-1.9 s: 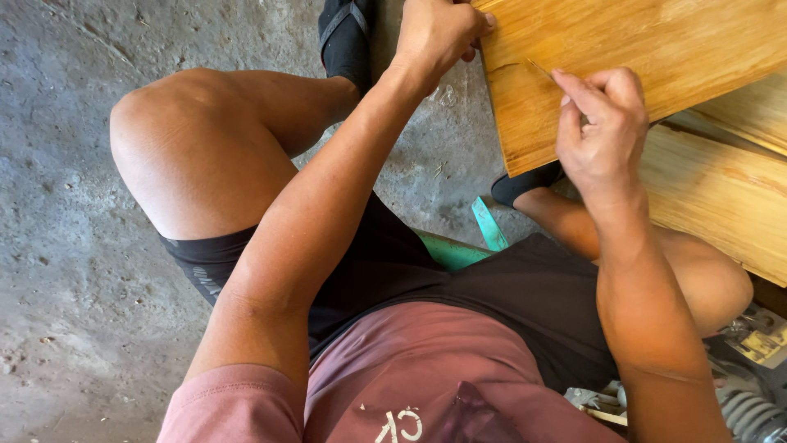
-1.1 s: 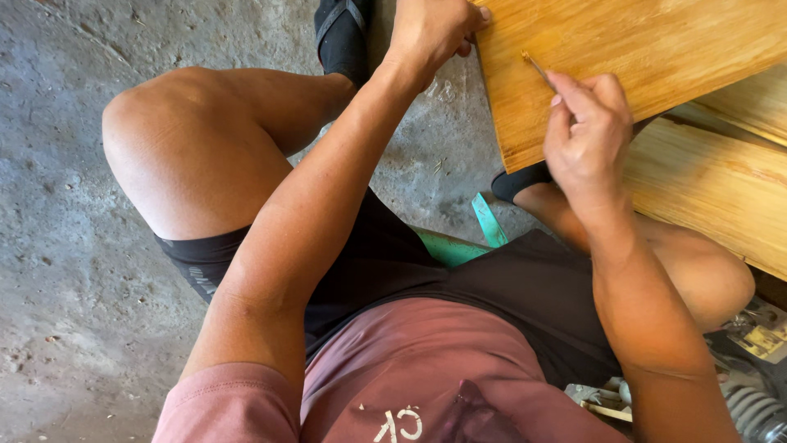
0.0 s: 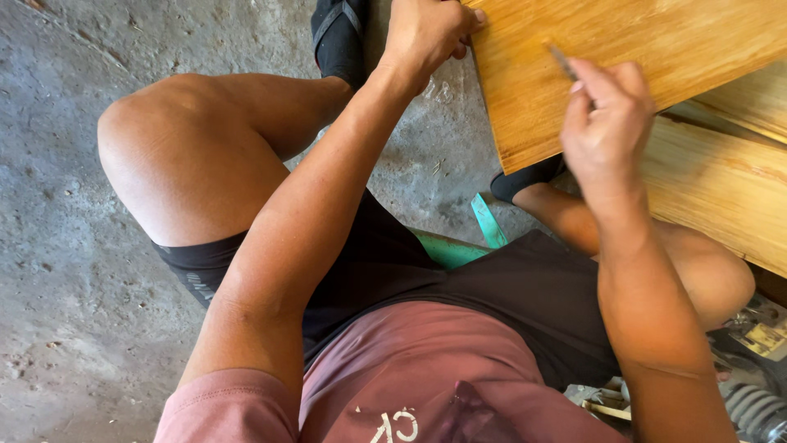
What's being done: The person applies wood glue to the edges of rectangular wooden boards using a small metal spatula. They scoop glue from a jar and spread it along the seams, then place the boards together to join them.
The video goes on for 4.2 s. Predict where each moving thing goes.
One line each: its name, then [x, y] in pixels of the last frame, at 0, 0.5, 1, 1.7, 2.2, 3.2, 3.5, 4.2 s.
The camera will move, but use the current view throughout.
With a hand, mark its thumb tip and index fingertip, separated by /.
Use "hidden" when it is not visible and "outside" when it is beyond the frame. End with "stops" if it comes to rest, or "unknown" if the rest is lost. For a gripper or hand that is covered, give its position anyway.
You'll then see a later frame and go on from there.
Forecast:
rectangular yellow wooden board: [633, 37] [634, 40] [631, 40] [634, 34] [631, 36] [633, 41] [635, 38] [626, 52]
small metal spatula: [562, 62] [571, 59] [505, 73] [495, 79] [520, 73] [534, 64] [561, 52] outside
left hand: [481, 11]/[473, 18] [481, 13]/[472, 24] [479, 15]/[473, 21] [478, 11]/[471, 18] [478, 11]/[472, 17] [475, 15]/[462, 18] [475, 9]/[467, 14] [425, 54]/[486, 15]
right hand: [583, 89]/[571, 67] [589, 90]/[578, 66] [545, 92]/[524, 78] [521, 107]/[508, 85] [546, 96]/[531, 78] [568, 93]/[559, 70] [582, 87]/[574, 62] outside

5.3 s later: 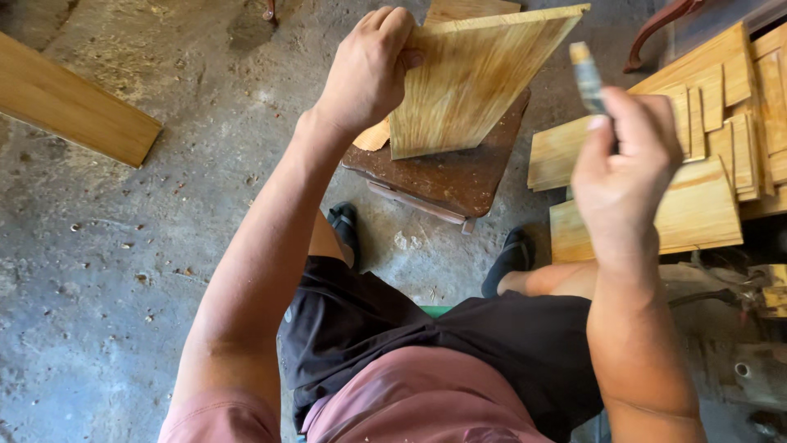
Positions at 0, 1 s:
small metal spatula: [588, 79] [537, 41]
right hand: [606, 124]/[601, 103] [556, 66]/[546, 48]

